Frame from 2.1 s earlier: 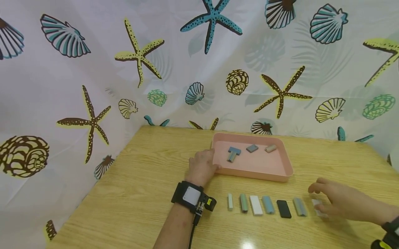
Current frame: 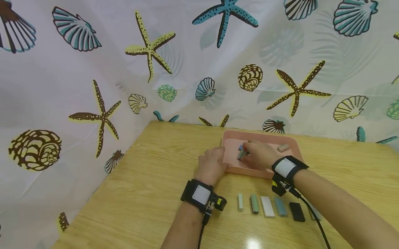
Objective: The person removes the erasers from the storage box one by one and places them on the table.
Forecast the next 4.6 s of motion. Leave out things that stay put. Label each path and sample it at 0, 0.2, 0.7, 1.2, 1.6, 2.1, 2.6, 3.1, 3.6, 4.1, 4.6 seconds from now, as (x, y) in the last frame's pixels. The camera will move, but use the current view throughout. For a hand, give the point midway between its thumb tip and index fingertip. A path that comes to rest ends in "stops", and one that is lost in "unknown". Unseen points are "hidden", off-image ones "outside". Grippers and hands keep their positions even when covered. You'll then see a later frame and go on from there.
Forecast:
gray-green eraser: (241, 155) (241, 154) (248, 158) (266, 160) (283, 166) (307, 181) (327, 195) (352, 208) (354, 214) stops
right hand: (244, 154) (243, 153) (247, 157) (265, 159) (281, 164) (303, 178) (323, 192) (346, 205) (349, 210) (333, 198) (293, 168)

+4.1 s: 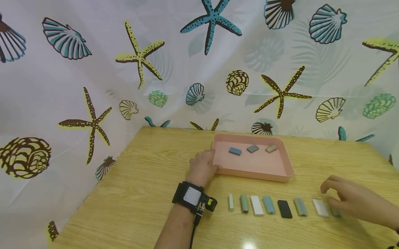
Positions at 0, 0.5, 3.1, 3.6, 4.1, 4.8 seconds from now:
blue eraser: (235, 151) (235, 151) (236, 157) (239, 157) (239, 163) (236, 188)
right hand: (317, 193) (279, 167) (240, 157) (238, 159) (238, 163) (234, 187)

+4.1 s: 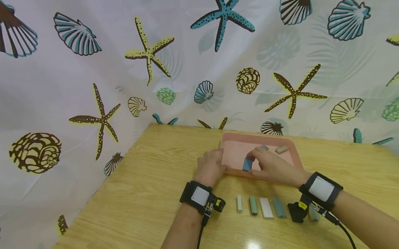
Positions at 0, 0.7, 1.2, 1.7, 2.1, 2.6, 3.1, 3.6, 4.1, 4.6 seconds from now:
blue eraser: (247, 164) (244, 190) (241, 216) (241, 229) (241, 231) stops
right hand: (247, 164) (243, 189) (240, 213) (239, 226) (239, 228) (244, 196) (261, 167) (261, 156) (261, 151) (259, 151)

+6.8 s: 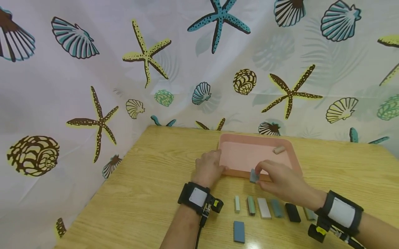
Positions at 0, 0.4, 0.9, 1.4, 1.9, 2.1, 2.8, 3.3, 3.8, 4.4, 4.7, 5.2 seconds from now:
dark gray eraser: (254, 176) (255, 188) (255, 206) (257, 226) (257, 234) stops
right hand: (255, 176) (255, 188) (257, 207) (257, 225) (256, 232) (255, 233) (267, 175) (276, 158) (278, 152) (274, 147) stops

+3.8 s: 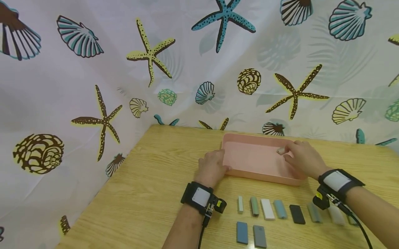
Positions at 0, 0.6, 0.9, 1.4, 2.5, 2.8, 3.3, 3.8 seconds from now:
beige eraser: (281, 151) (280, 150) (280, 151) (280, 153) (278, 166) (277, 169) (275, 173) hidden
right hand: (282, 153) (278, 148) (278, 148) (276, 150) (275, 166) (276, 168) (275, 173) unknown

